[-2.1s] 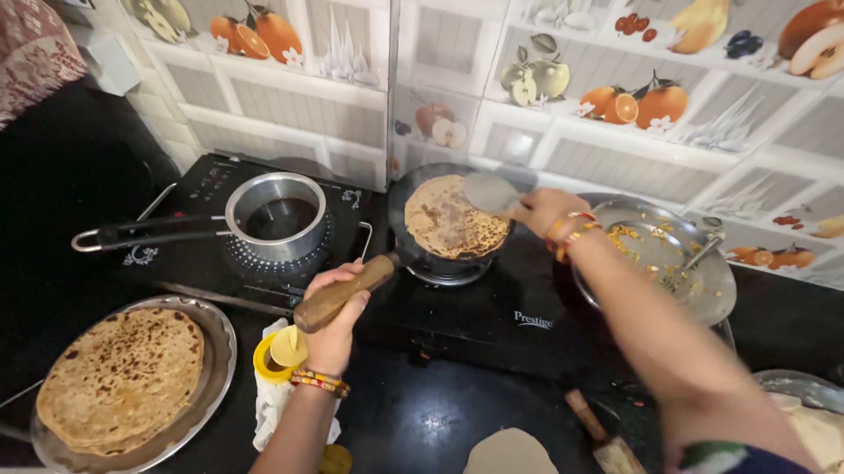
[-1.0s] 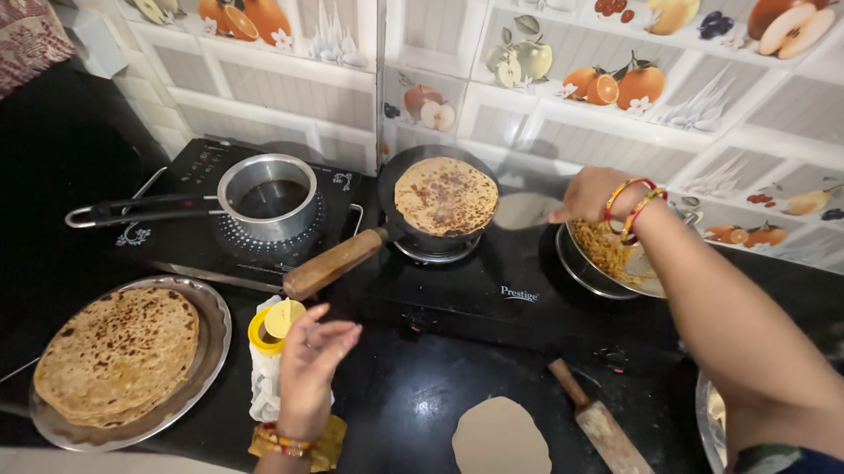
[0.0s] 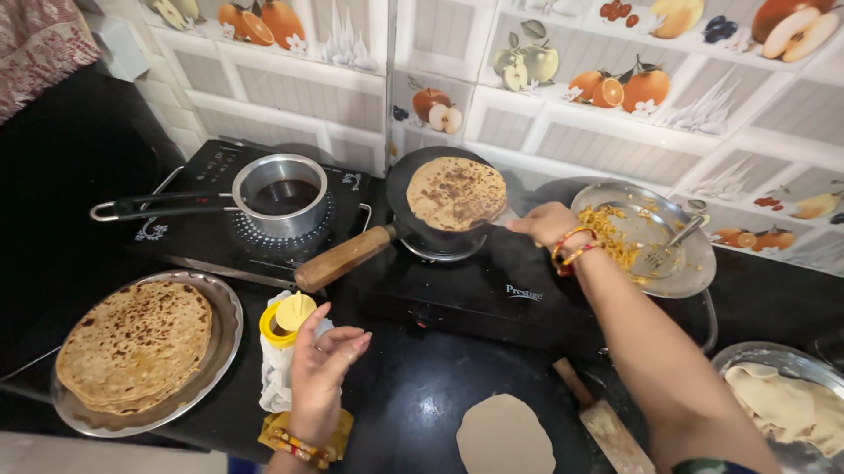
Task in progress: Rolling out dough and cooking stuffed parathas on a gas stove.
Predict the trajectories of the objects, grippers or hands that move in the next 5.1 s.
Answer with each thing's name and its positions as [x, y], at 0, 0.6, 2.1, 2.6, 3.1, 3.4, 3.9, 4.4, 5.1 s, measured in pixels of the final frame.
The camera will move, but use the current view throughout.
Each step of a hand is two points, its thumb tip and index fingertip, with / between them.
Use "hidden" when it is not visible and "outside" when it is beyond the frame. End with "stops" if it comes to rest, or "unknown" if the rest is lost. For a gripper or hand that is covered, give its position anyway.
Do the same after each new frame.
steel spatula: [506, 219] [572, 171] [581, 201] [550, 247] [505, 236] [516, 225] [237, 364] [244, 386] [605, 421]
cooked paratha: [456, 194] [467, 213] [467, 213] [467, 213] [465, 213] [455, 197] [78, 420] [349, 386] [349, 386]
left hand: [352, 346]/[329, 306] [354, 349]/[326, 309] [354, 307]/[323, 277] outside outside outside outside outside outside
right hand: [509, 224]/[525, 232] [576, 189]/[603, 181] [585, 222]/[601, 205] [576, 263]/[578, 244] [510, 244]/[520, 256] [531, 233]/[534, 243] [245, 377]/[258, 380] [261, 401]/[282, 417] [628, 470]/[629, 444]

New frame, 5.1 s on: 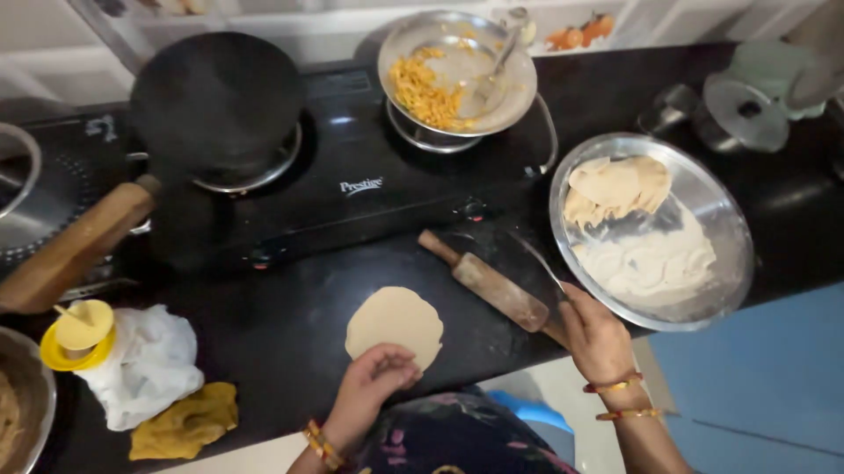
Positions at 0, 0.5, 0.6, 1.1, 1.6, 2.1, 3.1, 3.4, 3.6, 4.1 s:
steel spatula: [546, 269] [606, 266] [613, 264] [605, 277] stops
steel plate of orange filling: [456, 74] [456, 74] [456, 74] [456, 74] [456, 74] [617, 90] [516, 200] [403, 269] [392, 269] [382, 266]
steel fork: [500, 63] [500, 63] [500, 63] [500, 63] [592, 76] [673, 87] [619, 195] [477, 283] [434, 316] [475, 306]
portion of grated orange filling: hidden hidden hidden hidden hidden hidden hidden hidden [417, 325] [451, 316]
left hand: [404, 373]/[410, 359] [437, 301]/[433, 291] [452, 299]/[442, 278] [454, 286]/[447, 281] [454, 293]/[447, 286] [425, 215]/[422, 219] [466, 244]/[462, 207] [385, 349]/[367, 319] [384, 355]/[360, 320] [380, 351]/[356, 324]
right hand: [561, 307]/[565, 286] [626, 307]/[625, 282] [629, 302]/[633, 277] [682, 298]/[683, 284] [684, 106]/[666, 91] [682, 81]/[677, 76] [648, 200]/[635, 191] [520, 283]/[502, 276] [478, 316]/[453, 312] [508, 304]/[487, 303]

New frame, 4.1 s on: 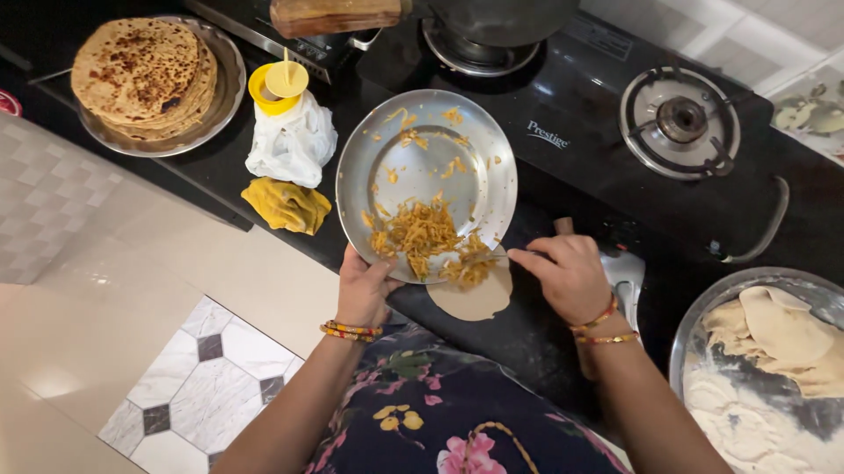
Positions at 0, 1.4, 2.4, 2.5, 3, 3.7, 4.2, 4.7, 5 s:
steel plate of orange filling: [426, 186] [440, 174] [466, 156] [515, 145] [766, 74] [766, 103] stops
steel fork: [498, 257] [455, 245] [547, 272] [587, 263] [725, 342] [537, 287] [549, 278] [561, 270] [546, 276]
portion of grated orange filling: [470, 265] [485, 281] [485, 281] [485, 281] [485, 281] [492, 280] [492, 274] [501, 275] [502, 280]
left hand: [393, 260]/[381, 229] [398, 254]/[388, 223] [401, 246]/[389, 209] [421, 237]/[414, 196] [656, 123]/[648, 101] [473, 264]/[478, 263] [465, 281]/[486, 262] [464, 253]/[484, 247] [465, 261]/[492, 249]
right hand: [533, 265]/[513, 254] [485, 256]/[466, 244] [575, 291]/[555, 278] [601, 287]/[596, 273] [724, 369]/[733, 349] [569, 309]/[555, 290] [567, 305]/[556, 288] [579, 290]/[574, 279] [565, 293]/[562, 285]

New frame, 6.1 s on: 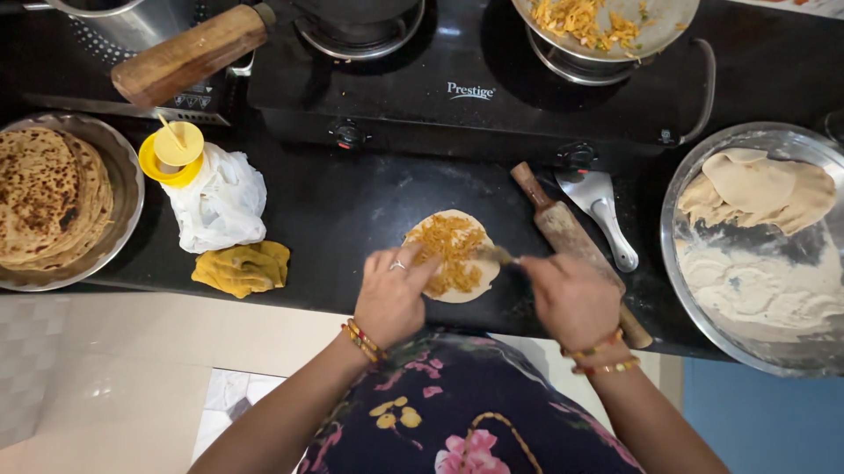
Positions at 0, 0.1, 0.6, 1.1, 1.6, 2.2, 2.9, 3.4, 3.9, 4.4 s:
steel fork: [509, 259] [505, 260] [492, 266] [507, 272] [484, 286] [524, 243] [525, 184] [488, 259] [474, 245] [503, 265]
left hand: [414, 290]/[438, 264] [411, 291]/[435, 263] [412, 275]/[430, 242] [445, 288]/[443, 284] [448, 286]/[443, 286] [424, 259]/[422, 251] [404, 276]/[416, 260] [406, 287]/[429, 268] [403, 265]/[413, 231] [422, 291]/[437, 270]
right hand: [531, 277]/[521, 267] [534, 268]/[524, 261] [524, 271]/[516, 267] [536, 282]/[530, 277] [507, 298]/[502, 292] [540, 245]/[536, 244] [556, 197]/[548, 187] [511, 264]/[510, 262] [493, 253]/[492, 248] [527, 272]/[524, 265]

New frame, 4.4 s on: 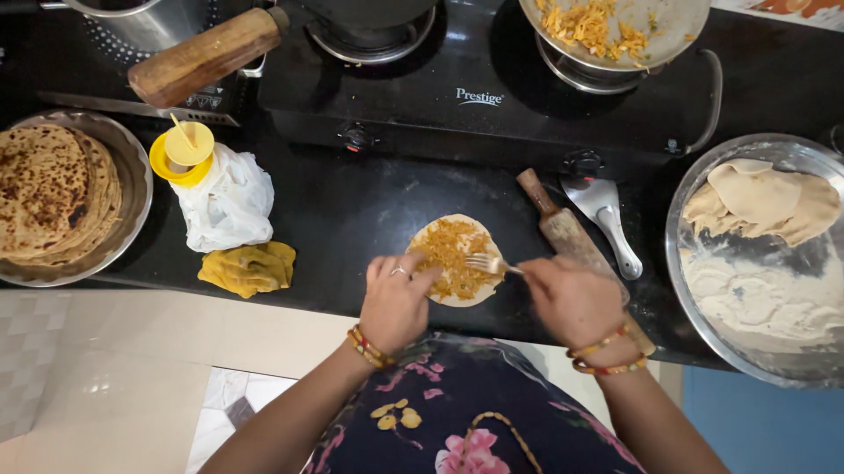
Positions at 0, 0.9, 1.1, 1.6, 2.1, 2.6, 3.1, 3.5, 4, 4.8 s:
steel fork: [504, 267] [487, 261] [482, 267] [488, 279] [491, 291] [523, 244] [625, 37] [663, 49] stops
left hand: [422, 291]/[438, 272] [434, 265]/[436, 258] [443, 276]/[445, 267] [454, 291]/[445, 273] [458, 281]/[453, 283] [446, 265]/[440, 252] [401, 298]/[414, 281] [417, 307]/[436, 289] [431, 292]/[445, 280] [464, 295]/[467, 273]
right hand: [528, 275]/[524, 268] [509, 273]/[504, 268] [504, 278]/[502, 274] [510, 294]/[508, 287] [509, 303]/[506, 295] [541, 252]/[536, 245] [660, 69]/[640, 56] [503, 275]/[482, 258] [491, 296]/[474, 290] [793, 193]/[795, 178]

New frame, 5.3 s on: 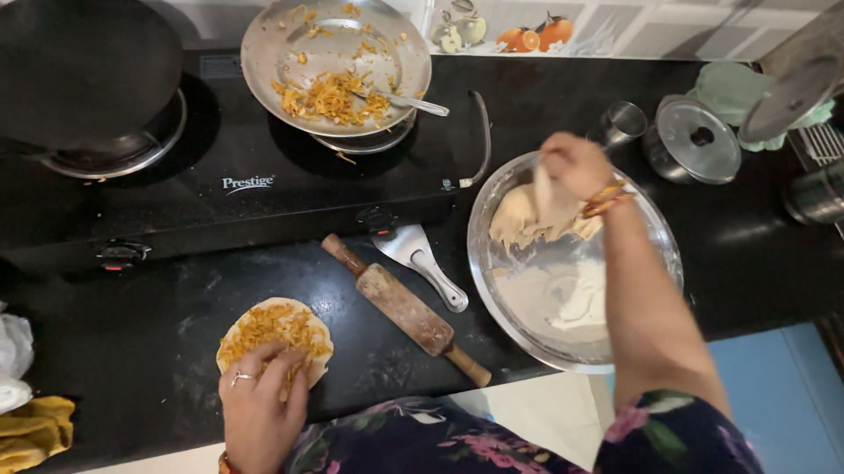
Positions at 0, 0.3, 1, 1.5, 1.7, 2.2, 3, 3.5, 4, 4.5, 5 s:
thin raw dough disc: [554, 198] [538, 201] [163, 396] [224, 421] [236, 395] [190, 339] [150, 388] stops
left hand: [299, 372]/[297, 354] [321, 365]/[322, 349] [198, 357]/[256, 326] [308, 398]/[327, 380] [286, 377]/[291, 365] [248, 310]/[246, 309] [230, 345]/[220, 330] [225, 345]/[226, 338] [235, 391]/[230, 365] [261, 388]/[264, 378] [260, 421]/[264, 392]
right hand: [546, 159]/[544, 153] [533, 155]/[528, 153] [304, 344]/[294, 327] [310, 398]/[297, 354] [328, 362]/[332, 358] [284, 293]/[291, 283] [238, 366]/[228, 316] [242, 372]/[227, 341] [269, 389]/[262, 376] [283, 390]/[275, 377] [308, 404]/[284, 391]

